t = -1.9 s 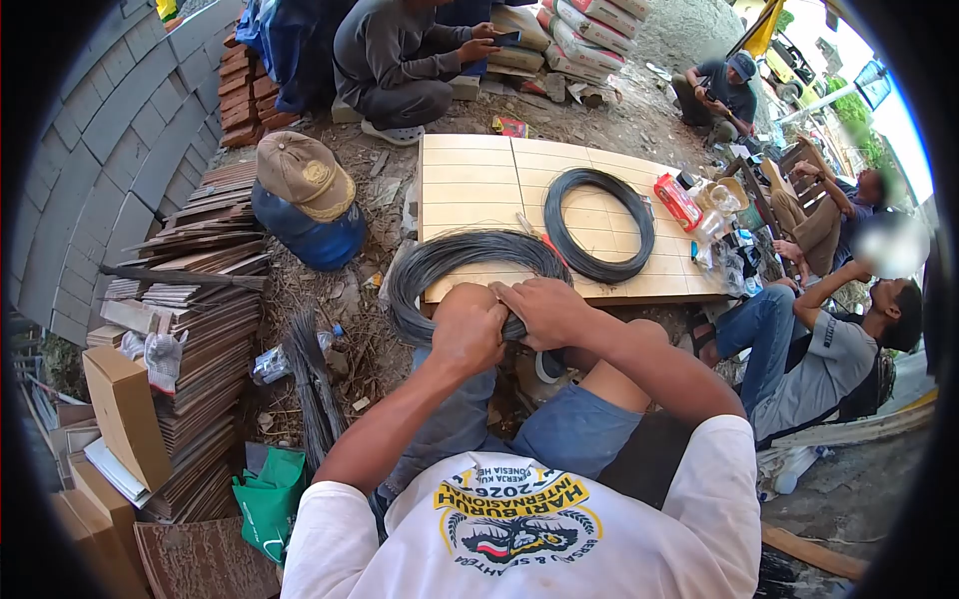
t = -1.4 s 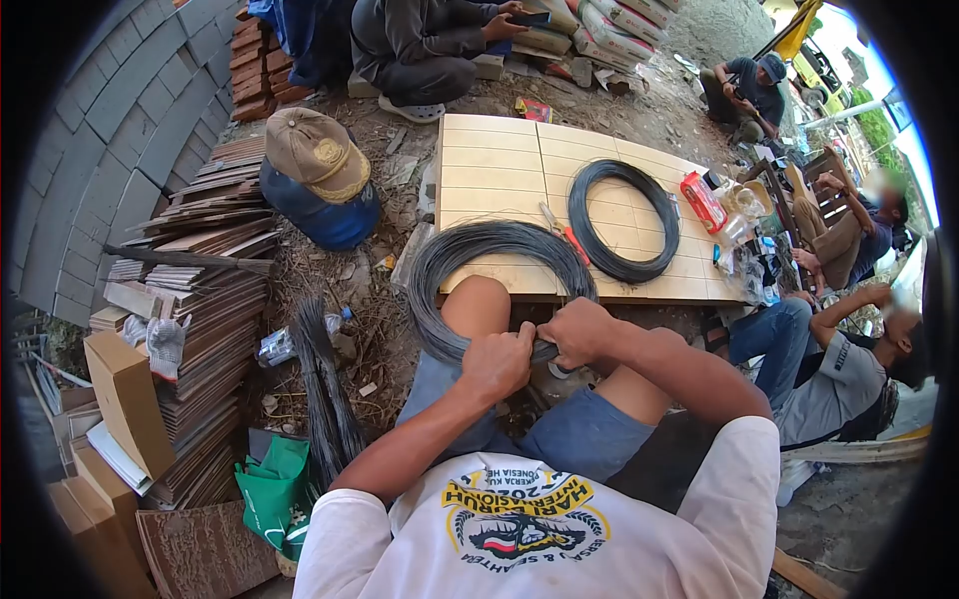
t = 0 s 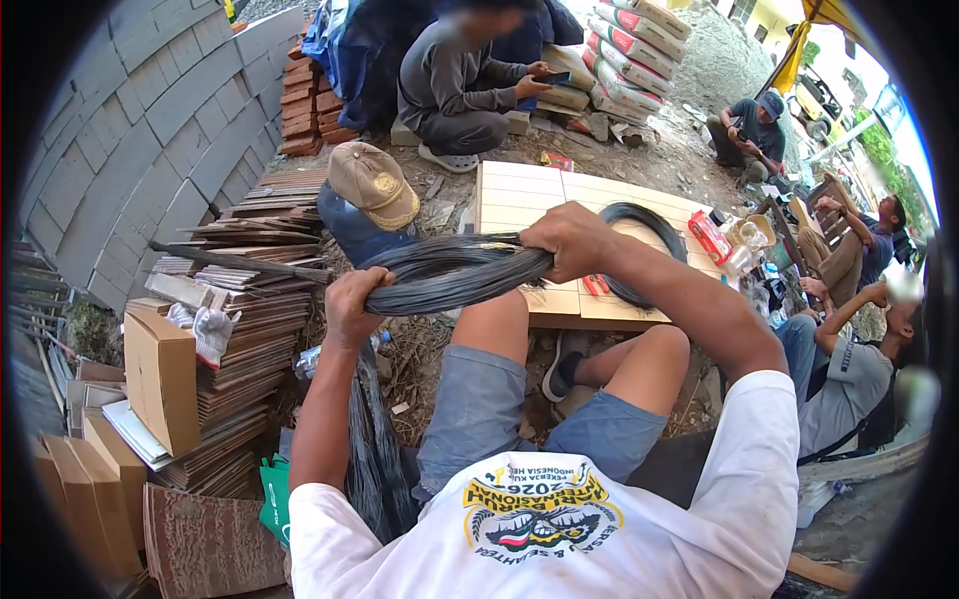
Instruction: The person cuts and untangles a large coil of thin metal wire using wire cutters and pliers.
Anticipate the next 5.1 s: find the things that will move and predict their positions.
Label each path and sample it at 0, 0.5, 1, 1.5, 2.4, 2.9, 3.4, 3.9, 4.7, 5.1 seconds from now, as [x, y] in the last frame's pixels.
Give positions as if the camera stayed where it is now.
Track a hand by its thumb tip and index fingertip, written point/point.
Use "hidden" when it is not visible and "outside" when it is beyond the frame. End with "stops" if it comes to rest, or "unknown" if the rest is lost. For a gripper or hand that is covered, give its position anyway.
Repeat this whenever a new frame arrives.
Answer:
large cut bundle of thin dark wire: [442, 285] [469, 411] [466, 418] [422, 375] [406, 328] [378, 325] [379, 322] [380, 316] [387, 315] [414, 320]
left hand: [386, 277]/[382, 273] [444, 407]/[447, 389] [578, 395]/[563, 385] [549, 322]/[530, 317] [495, 329]/[485, 322] [447, 328]/[447, 318] [447, 324]/[443, 319] [450, 313]/[445, 314] [454, 311]/[450, 314] [409, 329]/[410, 321]
right hand: [537, 264]/[542, 251] [556, 331]/[549, 322] [580, 329]/[573, 322] [555, 282]/[547, 275] [526, 290]/[528, 289] [499, 300]/[497, 293] [509, 300]/[508, 292] [499, 287]/[506, 290] [512, 294]/[515, 299] [502, 297]/[506, 295]

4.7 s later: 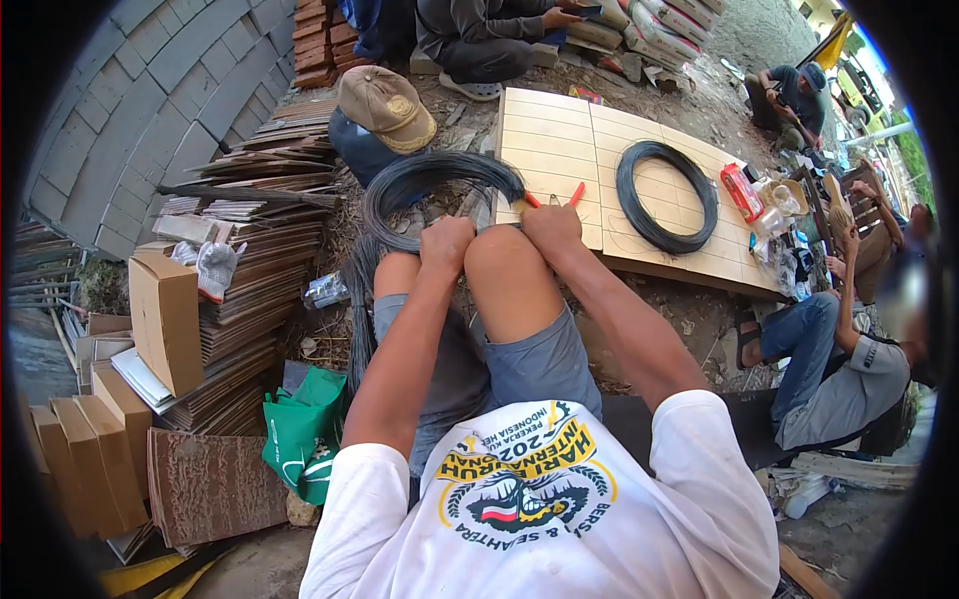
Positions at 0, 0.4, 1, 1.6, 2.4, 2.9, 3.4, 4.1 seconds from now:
large cut bundle of thin dark wire: [396, 240] [424, 244] [401, 174] [483, 200] [513, 192] [507, 158] [507, 231] [503, 234]
left hand: [467, 237]/[463, 240] [418, 254]/[420, 246] [477, 183]/[475, 177] [543, 229]/[537, 224] [496, 191]/[495, 183] [489, 152]/[490, 148] [487, 227]/[492, 224] [504, 239]/[485, 235]
right hand: [530, 221]/[534, 228] [520, 224]/[524, 222] [577, 128]/[582, 129] [616, 240]/[607, 200] [586, 207]/[585, 197] [593, 152]/[583, 145] [583, 233]/[581, 224] [586, 231]/[590, 232]

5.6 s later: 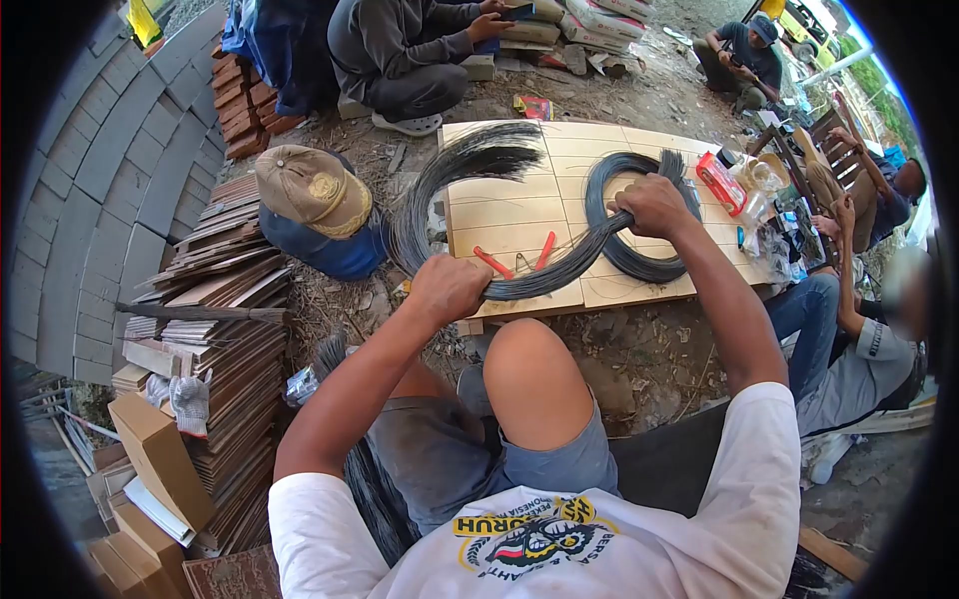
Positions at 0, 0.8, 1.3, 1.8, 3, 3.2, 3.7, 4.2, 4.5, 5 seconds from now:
large cut bundle of thin dark wire: [503, 289] [520, 315] [497, 307] [475, 312] [512, 281] [543, 259] [549, 312] [542, 307] [556, 269] [556, 336]
left hand: [479, 291]/[474, 283] [494, 321]/[492, 312] [446, 307]/[448, 297] [425, 315]/[419, 315] [473, 297]/[463, 298] [510, 265]/[501, 266] [516, 319]/[509, 304] [503, 312]/[501, 298] [516, 274]/[507, 265] [472, 316]/[485, 298]
right hand: [623, 212]/[618, 208] [578, 318]/[558, 288] [577, 295]/[572, 285] [554, 290]/[558, 294] [594, 263]/[595, 254] [629, 244]/[628, 234] [627, 283]/[620, 266] [594, 294]/[582, 276] [622, 250]/[620, 238] [647, 327]/[636, 301]

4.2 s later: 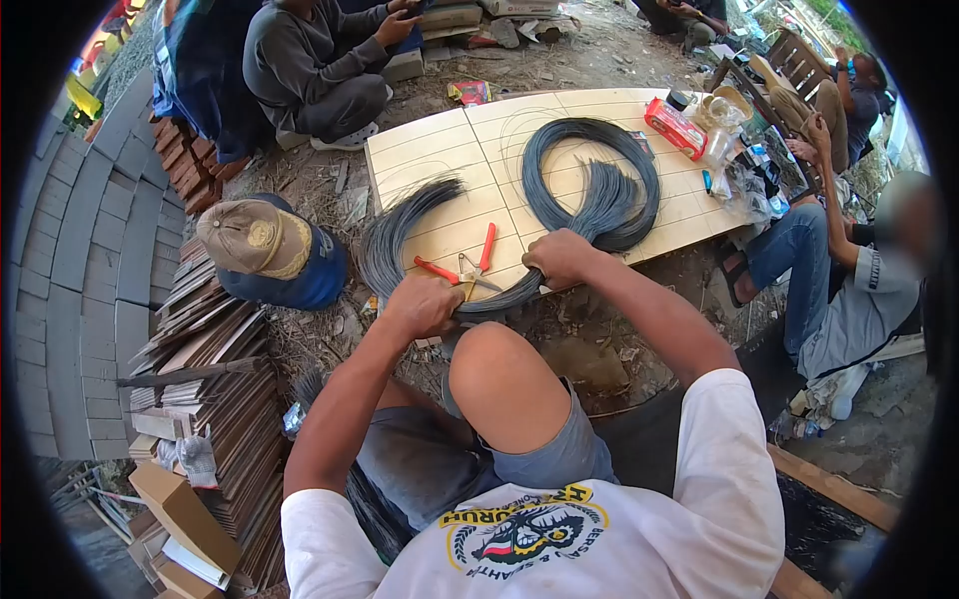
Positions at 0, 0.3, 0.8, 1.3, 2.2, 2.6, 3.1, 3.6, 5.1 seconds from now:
large cut bundle of thin dark wire: [491, 305] [485, 270] [480, 350] [491, 341] [496, 343] [505, 357] [498, 348] [470, 326] [483, 337]
left hand: [450, 320]/[445, 306] [442, 285]/[431, 278] [388, 347]/[391, 329] [440, 354]/[438, 338] [433, 359]/[430, 359] [442, 379]/[438, 376] [447, 366]/[437, 367] [382, 339]/[377, 330] [389, 366]/[386, 355]
right hand: [547, 279]/[531, 263] [557, 232]/[554, 219] [587, 318]/[568, 292] [564, 329]/[559, 316] [567, 334]/[567, 328] [572, 366]/[573, 358] [580, 342]/[579, 333] [599, 270]/[586, 255] [603, 305]/[602, 290]

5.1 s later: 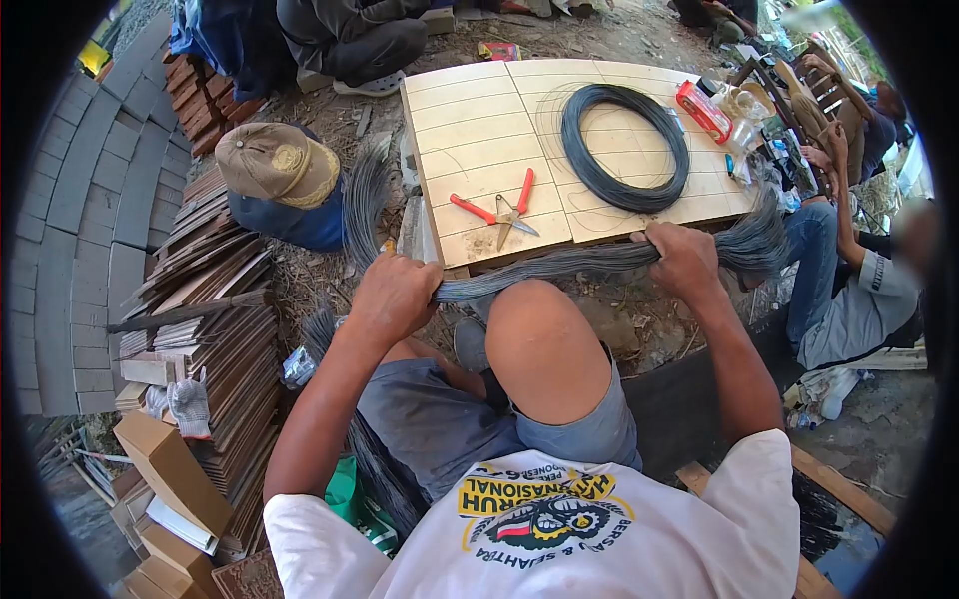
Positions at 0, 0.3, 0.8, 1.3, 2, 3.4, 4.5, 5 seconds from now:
large cut bundle of thin dark wire: [532, 270] [540, 267] [552, 256] [555, 277] [529, 265] [535, 259] [540, 275] [546, 264]
left hand: [427, 295]/[426, 283] [425, 327]/[420, 310] [446, 293]/[429, 276] [472, 298]/[462, 287] [461, 273]/[457, 264] [471, 272]/[465, 272] [452, 270]/[463, 261] [458, 274]/[458, 261]
right hand: [646, 252]/[646, 237] [657, 201]/[661, 191] [652, 219]/[652, 205] [640, 255]/[635, 215] [575, 275]/[569, 259] [581, 269]/[581, 258] [633, 270]/[630, 255] [636, 268]/[633, 252]

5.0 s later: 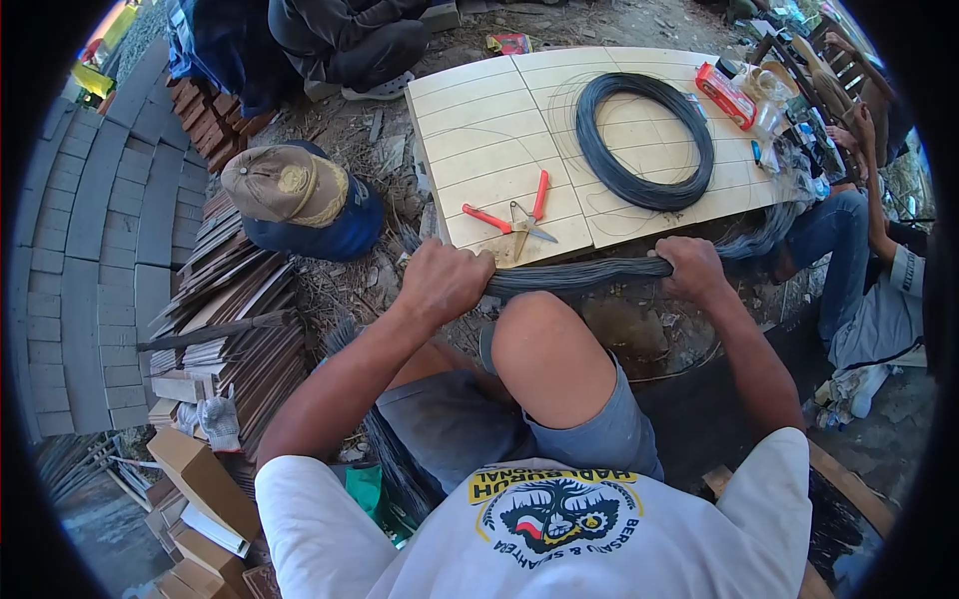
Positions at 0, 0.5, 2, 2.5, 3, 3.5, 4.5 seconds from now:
large cut bundle of thin dark wire: [562, 277] [563, 277] [571, 270] [549, 269] [558, 273] [532, 353] [478, 340]
left hand: [470, 291]/[469, 279] [482, 318]/[476, 307] [460, 291]/[462, 289] [458, 316]/[458, 319] [424, 274]/[428, 260] [279, 333]/[239, 244] [102, 433]/[96, 397]
right hand: [659, 275]/[655, 259] [647, 290]/[652, 277] [670, 277]/[669, 266] [656, 285]/[660, 279] [648, 285]/[654, 278] [630, 372]/[638, 361] [569, 417]/[594, 403]

